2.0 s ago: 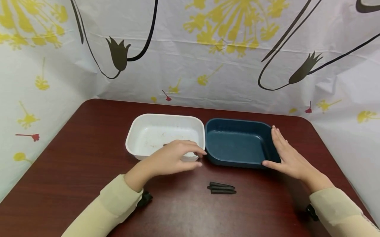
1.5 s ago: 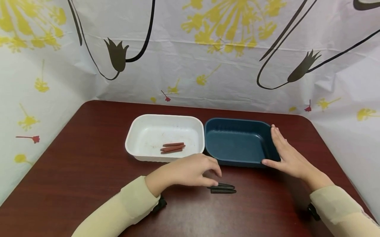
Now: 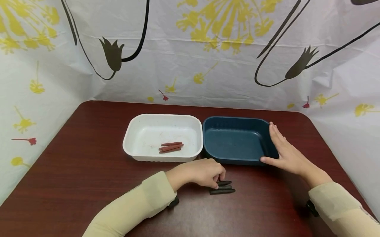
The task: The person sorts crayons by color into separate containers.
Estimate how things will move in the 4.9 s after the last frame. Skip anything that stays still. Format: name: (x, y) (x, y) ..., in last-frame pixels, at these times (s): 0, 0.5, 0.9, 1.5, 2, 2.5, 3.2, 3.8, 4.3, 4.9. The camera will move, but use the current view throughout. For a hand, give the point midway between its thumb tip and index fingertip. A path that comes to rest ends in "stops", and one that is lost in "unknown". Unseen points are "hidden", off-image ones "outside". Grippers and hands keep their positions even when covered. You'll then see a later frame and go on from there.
black crayon: (221, 183) (223, 184) (230, 175) (231, 152) (231, 147) (230, 153) (225, 154) (221, 156) stops
left hand: (223, 186) (224, 184) (230, 175) (232, 154) (233, 149) (233, 147) (236, 153) (232, 180) (225, 189) (223, 194)

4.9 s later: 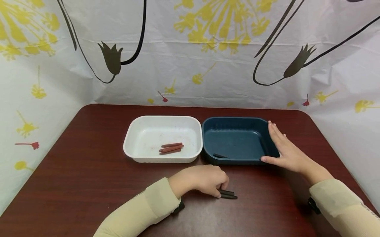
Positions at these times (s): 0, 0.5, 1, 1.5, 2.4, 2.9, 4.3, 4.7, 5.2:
black crayon: (224, 192) (224, 193) (224, 191) (230, 188) (229, 160) (230, 150) hidden hidden (222, 146)
left hand: (224, 194) (223, 193) (223, 191) (229, 188) (230, 162) (232, 153) (235, 152) (234, 160) (233, 182)

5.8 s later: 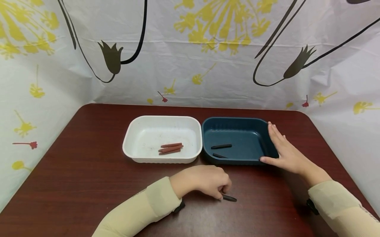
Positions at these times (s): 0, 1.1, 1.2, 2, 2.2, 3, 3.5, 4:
black crayon: (226, 197) (227, 194) (227, 192) (229, 173) (229, 169) (230, 149) (227, 155) (227, 155)
left hand: (225, 198) (225, 193) (224, 192) (228, 174) (228, 169) (231, 152) stops

